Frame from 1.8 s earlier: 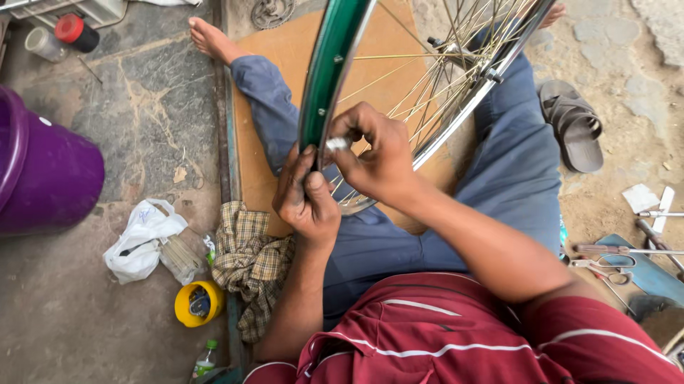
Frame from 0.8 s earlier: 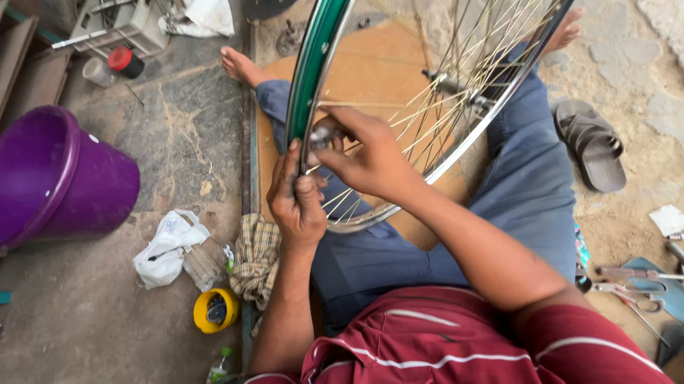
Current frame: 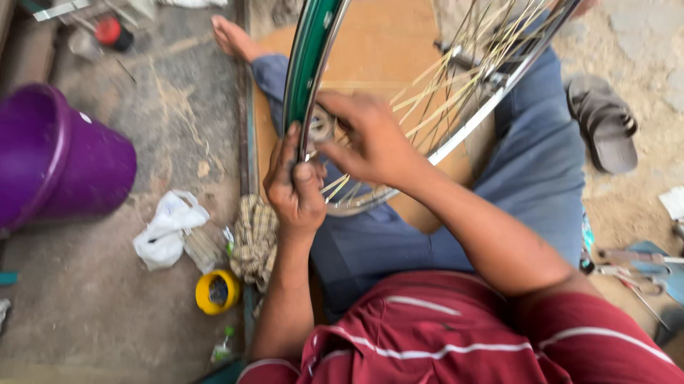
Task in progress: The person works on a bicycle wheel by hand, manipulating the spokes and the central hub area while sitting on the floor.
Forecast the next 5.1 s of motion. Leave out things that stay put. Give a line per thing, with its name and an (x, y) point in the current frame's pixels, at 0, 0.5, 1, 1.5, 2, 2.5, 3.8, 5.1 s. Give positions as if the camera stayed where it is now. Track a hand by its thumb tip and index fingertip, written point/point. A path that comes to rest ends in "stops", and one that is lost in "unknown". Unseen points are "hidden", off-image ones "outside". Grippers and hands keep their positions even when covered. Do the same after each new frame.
green-rimmed spoked bicycle wheel: (457, 60) (447, 58) (450, 62) (451, 64) (451, 58) (451, 55) (463, 54) (475, 66)
round metal spoke wrench: (320, 124) (317, 135) (298, 130) (307, 135) (308, 139) (308, 138) (347, 135) (318, 146)
left hand: (302, 163)/(295, 121) (300, 175)/(291, 132) (287, 173)/(279, 131) (293, 180)/(288, 137) (300, 177)/(292, 137) (298, 178)/(289, 142) (336, 166)/(328, 127) (304, 173)/(284, 139)
right hand: (329, 140)/(321, 109) (315, 148)/(308, 117) (305, 152)/(289, 113) (315, 134)/(302, 128) (311, 156)/(306, 123) (314, 162)/(305, 135) (345, 156)/(347, 125) (320, 173)/(311, 125)

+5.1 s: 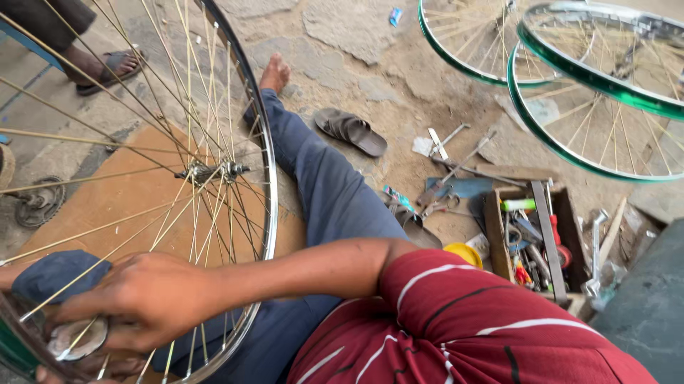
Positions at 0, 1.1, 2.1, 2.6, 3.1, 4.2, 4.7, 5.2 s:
green-rimmed spoked bicycle wheel: (198, 174) (192, 178) (169, 202) (169, 180) (151, 207) (178, 190) (171, 196) (151, 217)
round metal spoke wrench: (77, 335) (83, 330) (116, 330) (128, 316) (126, 309) (124, 267) (144, 300) (126, 317)
left hand: (83, 368)/(39, 354) (96, 372)/(83, 341) (106, 370)/(81, 344) (123, 360)/(97, 337) (132, 350)/(100, 330) (149, 339)/(109, 327) (135, 351)/(107, 330) (132, 349)/(100, 331)
right hand: (101, 355)/(49, 325) (118, 339)/(76, 321) (139, 335)/(99, 321) (138, 319)/(105, 308) (134, 315)/(114, 300) (142, 284)/(137, 261) (132, 299)/(130, 299) (147, 327)/(116, 309)

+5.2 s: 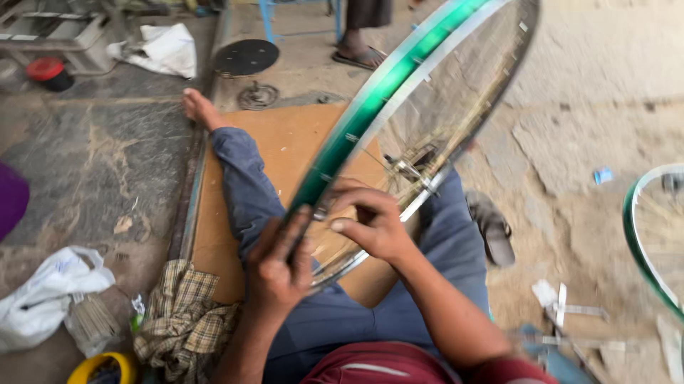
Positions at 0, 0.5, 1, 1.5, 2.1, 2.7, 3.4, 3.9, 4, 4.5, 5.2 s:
green-rimmed spoked bicycle wheel: (404, 165) (407, 164) (422, 169) (419, 165) (408, 166) (413, 155) (404, 163) (412, 166) (415, 165) (420, 160) (414, 158)
round metal spoke wrench: (321, 212) hidden hidden hidden hidden (318, 178) (325, 211) (321, 215) (322, 213) (317, 198) (299, 198)
left hand: (311, 236)/(308, 207) (321, 252)/(318, 222) (330, 248)/(327, 220) (333, 252)/(331, 223) (306, 241)/(308, 212) (294, 232)/(277, 199) (301, 233)/(302, 203) (300, 233)/(300, 201) (299, 233)/(301, 201) (291, 222)/(291, 188) (285, 219)/(282, 188)
right hand: (322, 230)/(323, 202) (344, 233)/(333, 205) (340, 233)/(342, 205) (345, 231)/(335, 208) (314, 227)/(325, 202) (326, 191)/(330, 178) (319, 213)/(319, 198) (313, 225)/(317, 194) (325, 226)/(328, 206) (313, 222)/(323, 191) (301, 189)/(294, 183)

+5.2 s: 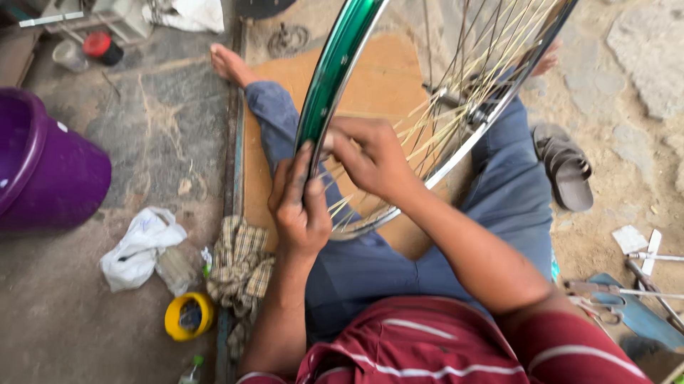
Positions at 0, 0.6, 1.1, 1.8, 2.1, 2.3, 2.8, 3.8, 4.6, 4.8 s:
green-rimmed spoked bicycle wheel: (447, 98) (442, 103) (438, 101) (445, 112) (449, 104) (454, 92) (468, 100) (455, 100) (454, 111) (457, 110)
round metal spoke wrench: (325, 153) (342, 154) (337, 162) (336, 174) (327, 156) (330, 157) (335, 154) (328, 150) (339, 162) (348, 171)
left hand: (311, 174)/(306, 142) (322, 176)/(318, 144) (321, 181)/(317, 149) (319, 193)/(316, 162) (313, 189)/(308, 155) (313, 190)/(307, 155) (315, 180)/(310, 144) (312, 184)/(311, 148) (319, 184)/(318, 151) (327, 195)/(324, 160)
right hand: (327, 143)/(320, 137) (341, 162)/(328, 133) (340, 178)/(331, 150) (344, 190)/(340, 170) (338, 181)/(336, 157) (324, 169)/(325, 145) (326, 161)/(326, 132) (340, 154)/(330, 151) (343, 178)/(339, 148) (343, 168)/(346, 152)

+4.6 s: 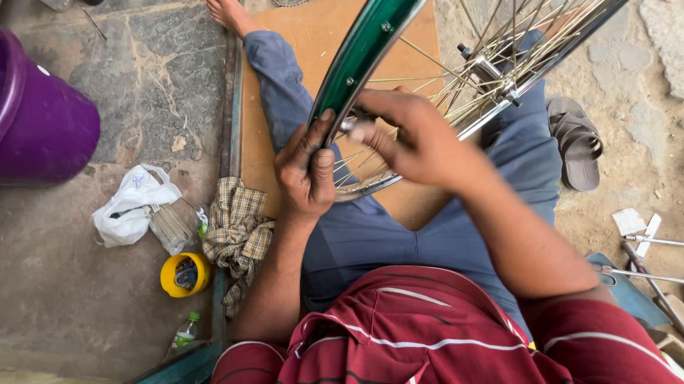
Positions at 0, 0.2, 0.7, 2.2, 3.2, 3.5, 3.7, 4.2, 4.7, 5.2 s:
green-rimmed spoked bicycle wheel: (483, 68) (487, 66) (480, 73) (469, 71) (466, 67) (454, 75) (446, 69) (448, 76) (470, 64) (480, 54)
round metal spoke wrench: (349, 125) (359, 136) (348, 137) (348, 129) (347, 132) (348, 139) (372, 132) (361, 132) (354, 129) (383, 73)
left hand: (327, 149)/(327, 112) (335, 161)/(333, 123) (326, 163)/(323, 126) (327, 169)/(319, 131) (329, 166)/(323, 130) (330, 167)/(324, 131) (344, 165)/(339, 133) (337, 164)/(331, 131) (332, 163)/(327, 128) (348, 157)/(329, 124)
right hand: (354, 142)/(350, 109) (353, 132)/(358, 114) (352, 155)/(350, 127) (347, 150)/(353, 121) (343, 153)/(345, 118) (349, 151)/(350, 122) (373, 154)/(367, 138) (350, 150)/(360, 125) (350, 155)/(355, 128) (382, 95)/(392, 80)

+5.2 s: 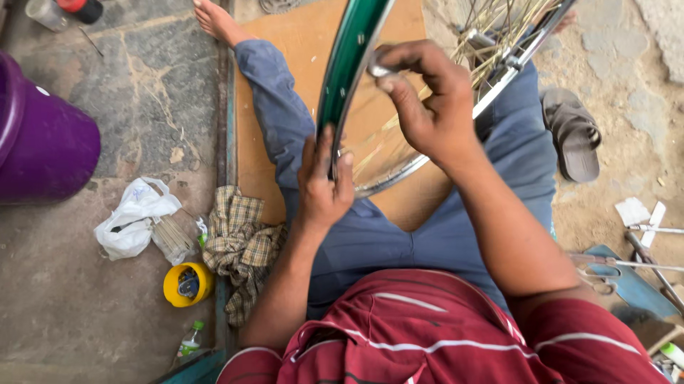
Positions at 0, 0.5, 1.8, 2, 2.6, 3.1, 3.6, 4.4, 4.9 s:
green-rimmed spoked bicycle wheel: (476, 45) (478, 60) (476, 55) (475, 54) (473, 60) (480, 64) (475, 56) (483, 51) (480, 54)
round metal spoke wrench: (381, 66) (331, 109) (337, 120) (336, 120) (338, 121) (347, 119) (348, 116) (347, 123) (368, 139)
left hand: (348, 151)/(328, 119) (309, 147)/(311, 113) (312, 149)/(313, 116) (309, 150)/(310, 116) (320, 157)/(318, 120) (323, 155)/(323, 119) (326, 156)/(324, 119) (325, 159)/(324, 123) (345, 165)/(344, 133)
right hand: (380, 88)/(389, 73) (339, 107)/(337, 111) (336, 133)/(324, 97) (336, 130)/(330, 108) (344, 145)/(341, 111) (352, 146)/(351, 113) (348, 131)/(350, 105) (352, 145)/(352, 122) (356, 132)/(369, 123)

